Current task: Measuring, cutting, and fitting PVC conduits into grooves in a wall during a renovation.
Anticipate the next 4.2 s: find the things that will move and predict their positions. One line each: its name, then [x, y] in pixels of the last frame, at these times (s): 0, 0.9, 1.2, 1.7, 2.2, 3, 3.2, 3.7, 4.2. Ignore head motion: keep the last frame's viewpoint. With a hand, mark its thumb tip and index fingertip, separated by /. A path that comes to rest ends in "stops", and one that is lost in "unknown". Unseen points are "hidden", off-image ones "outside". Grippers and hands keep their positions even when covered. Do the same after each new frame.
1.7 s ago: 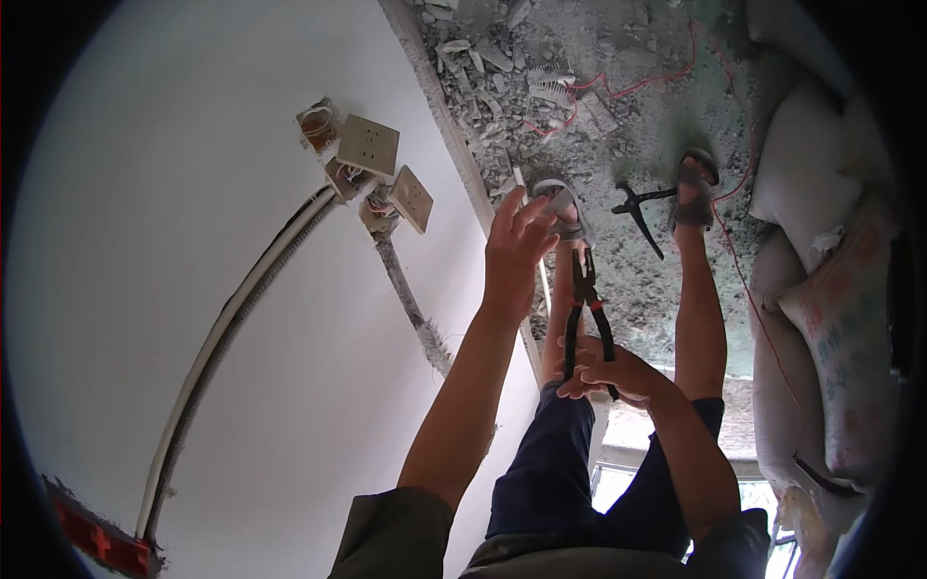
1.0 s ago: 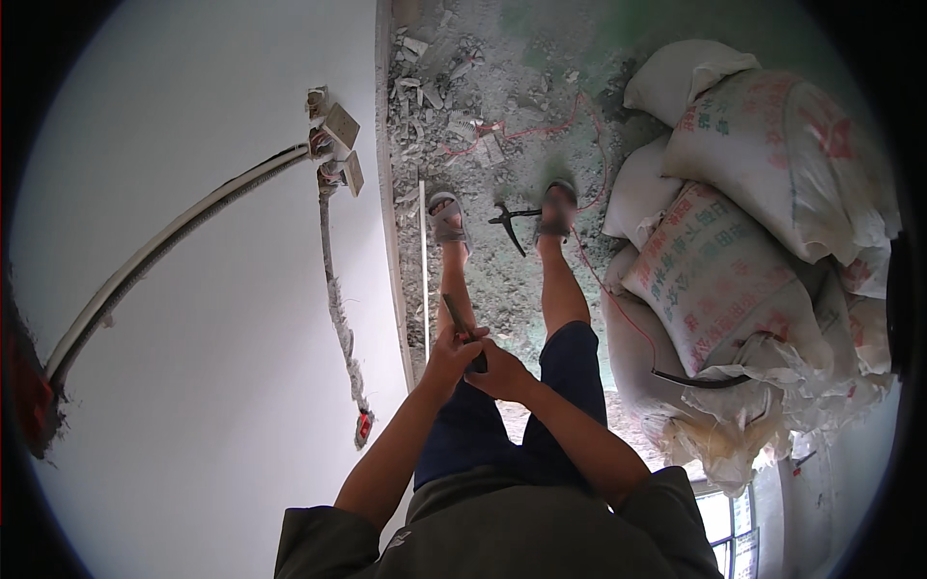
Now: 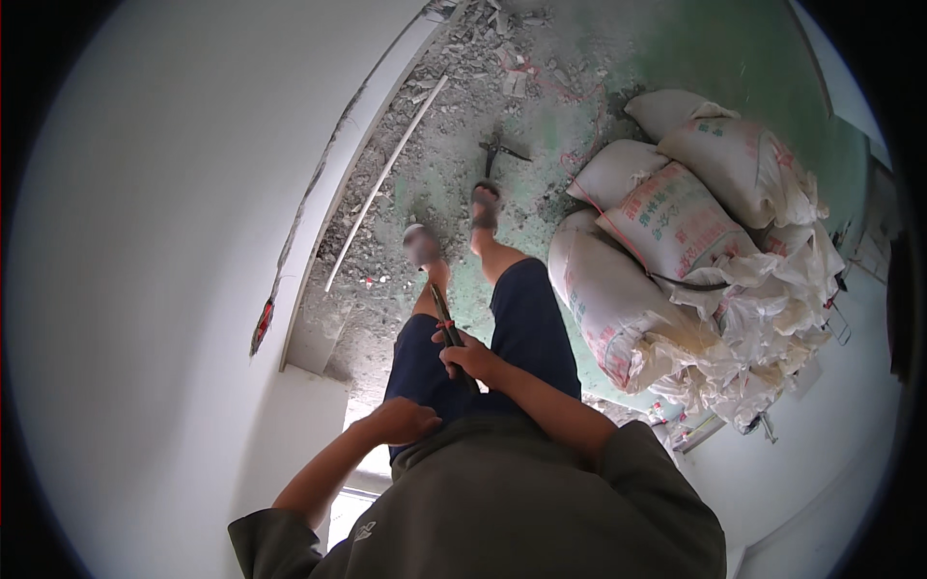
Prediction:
pliers with black and red handles: [446, 321] [524, 205] [509, 200] hidden hidden hidden hidden hidden hidden
white PVC conduit: [381, 178] [381, 178] [385, 169] [390, 168] [344, 200] [306, 202] [289, 203] [277, 206] [272, 215]
left hand: [438, 424]/[423, 430] [383, 286]/[382, 284] [368, 213]/[359, 204] [365, 206]/[359, 199] [312, 283]/[302, 275] [274, 299]/[271, 288] [265, 304]/[264, 293] [263, 306]/[261, 289] [260, 316]/[260, 296]
right hand: [444, 353]/[436, 340] [514, 212]/[529, 209] [507, 213]/[518, 201] [465, 179]/[466, 173] [384, 101]/[379, 109] [365, 85]/[363, 88] [349, 78]/[355, 65] [339, 63]/[340, 54] [345, 59]/[346, 52]

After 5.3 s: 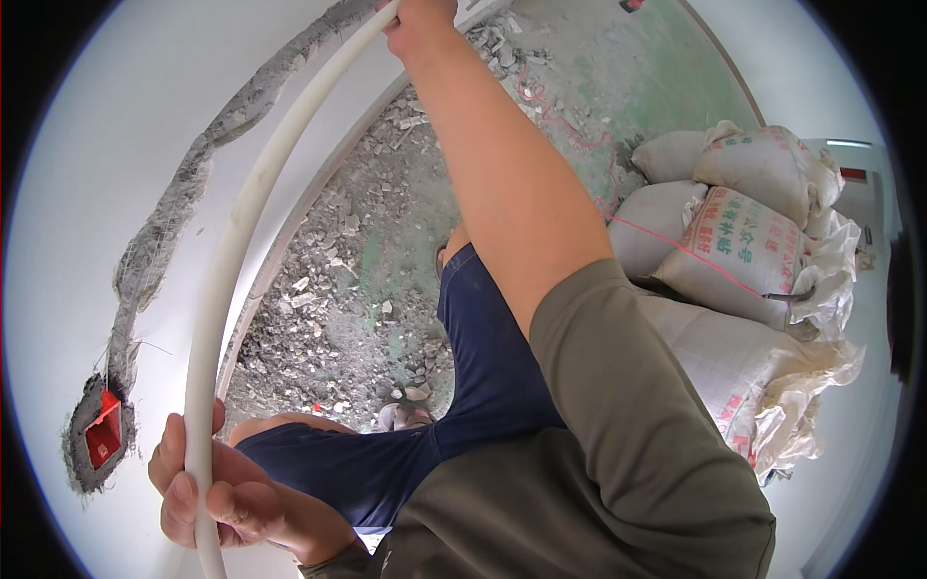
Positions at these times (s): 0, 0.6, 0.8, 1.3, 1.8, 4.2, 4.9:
white PVC conduit: [249, 210] [230, 193] [237, 192] [226, 190] [199, 180] [179, 166] hidden
left hand: [220, 514]/[171, 475] [180, 506]/[150, 456] [193, 503]/[159, 454] [192, 473]/[173, 420] [137, 407]/[138, 365] [101, 506]/[73, 428] unknown
right hand: outside outside [368, 3]/[371, 4] outside outside [381, 33]/[373, 43] [603, 253]/[606, 257]

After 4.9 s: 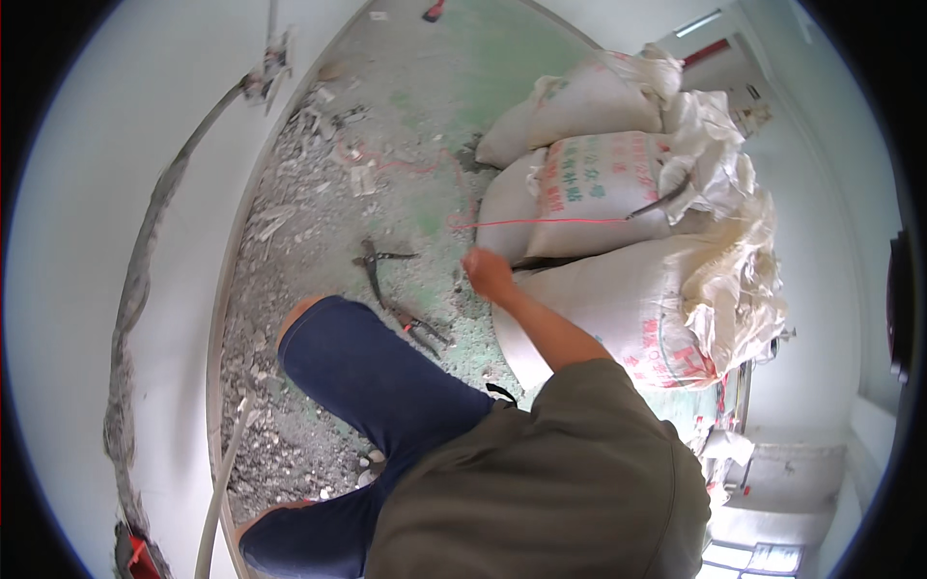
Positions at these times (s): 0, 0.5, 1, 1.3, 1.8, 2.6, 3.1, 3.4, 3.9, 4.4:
white PVC conduit: hidden hidden hidden [218, 519] [235, 531] [290, 536] [281, 538] [281, 541] [270, 564] [266, 566]
dark pipe-bending spring with red pull wire: [659, 201] [658, 210] [682, 131] [599, 59] [163, 419] [251, 422] [225, 389] [182, 423] [123, 467] [191, 512]
right hand: [474, 261]/[480, 262] [673, 174]/[688, 176] [722, 99]/[720, 103] [618, 0]/outside [262, 266]/[237, 251] [245, 346]/[215, 379] [247, 339]/[192, 345] [284, 524]/[216, 510] [263, 557]/[227, 515] [256, 561]/[237, 508]

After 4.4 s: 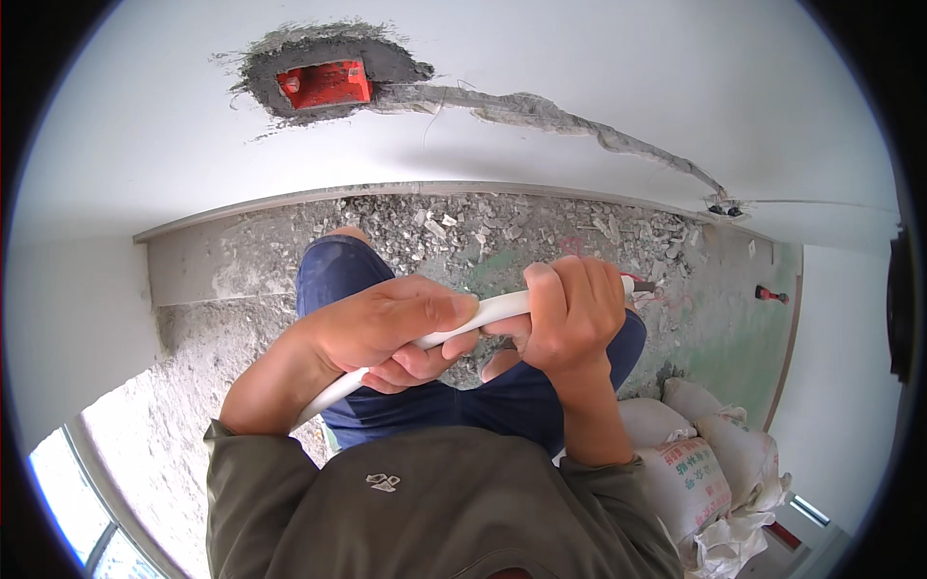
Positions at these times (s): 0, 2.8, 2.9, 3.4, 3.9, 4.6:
black pipe cutter: [595, 329] [595, 329] [600, 330] [638, 355] [704, 285] [707, 217]
white PVC conduit: [463, 320] [441, 234] [436, 247] [469, 190] [515, 149] [615, 152]
dark pipe-bending spring with red pull wire: [640, 285] [512, 256] stops
right hand: [482, 312]/[541, 291] [551, 330]/[555, 340] [562, 334]/[565, 342] [604, 334]/[607, 337] [688, 261]/[687, 250] [695, 184]/[701, 183]

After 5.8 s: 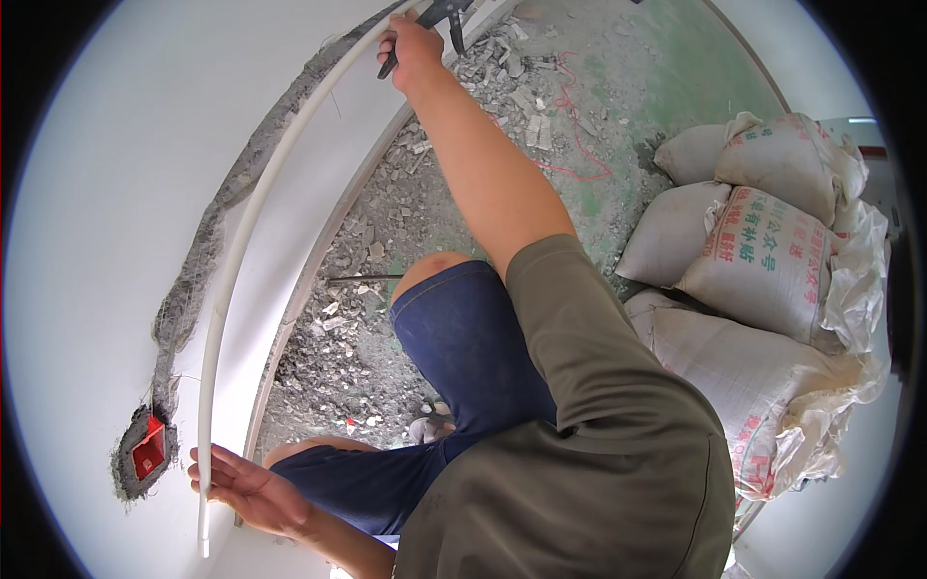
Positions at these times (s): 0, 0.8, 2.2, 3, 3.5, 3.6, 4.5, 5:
black pipe cutter: [436, 13] [455, 10] outside [504, 108] [241, 325] [227, 369] [277, 428] [288, 410]
white PVC conduit: [253, 210] [223, 292] [223, 265] outside hidden hidden [244, 451] [252, 438]
left hand: [209, 501]/[194, 485] [183, 442]/[175, 420] [171, 423]/[174, 410] outside unknown
right hand: [392, 21]/[396, 19] [414, 10]/[415, 13] outside/[418, 6] [506, 132]/[512, 98] [305, 440]/[186, 345] [298, 463]/[185, 398] [324, 458]/[281, 432] [329, 443]/[298, 422]

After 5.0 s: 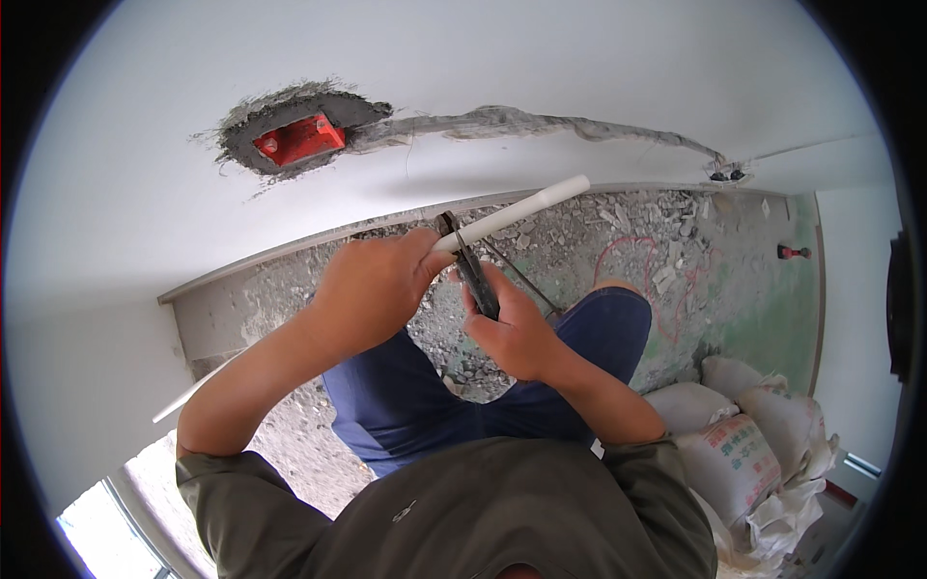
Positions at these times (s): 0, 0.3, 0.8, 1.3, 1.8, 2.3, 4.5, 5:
black pipe cutter: [468, 263] [471, 276] [477, 276] [490, 298] [470, 293] [462, 300] [461, 141] [620, 300]
white PVC conduit: [440, 248] [442, 263] [443, 262] [449, 303] [429, 305] [417, 287] [379, 300] [397, 291]
left hand: [445, 260]/[420, 258] [440, 277]/[414, 273] [440, 283]/[419, 283] [448, 316]/[434, 327] [475, 315]/[453, 269] [447, 289]/[434, 278] [143, 298]/[159, 311] [116, 331]/[124, 304]
right hand: [472, 317]/[458, 280] [470, 315]/[463, 291] [474, 311]/[465, 288] [481, 321]/[468, 291] [473, 315]/[467, 280] [462, 328]/[492, 322] [396, 243]/[377, 167] [572, 289]/[559, 265]

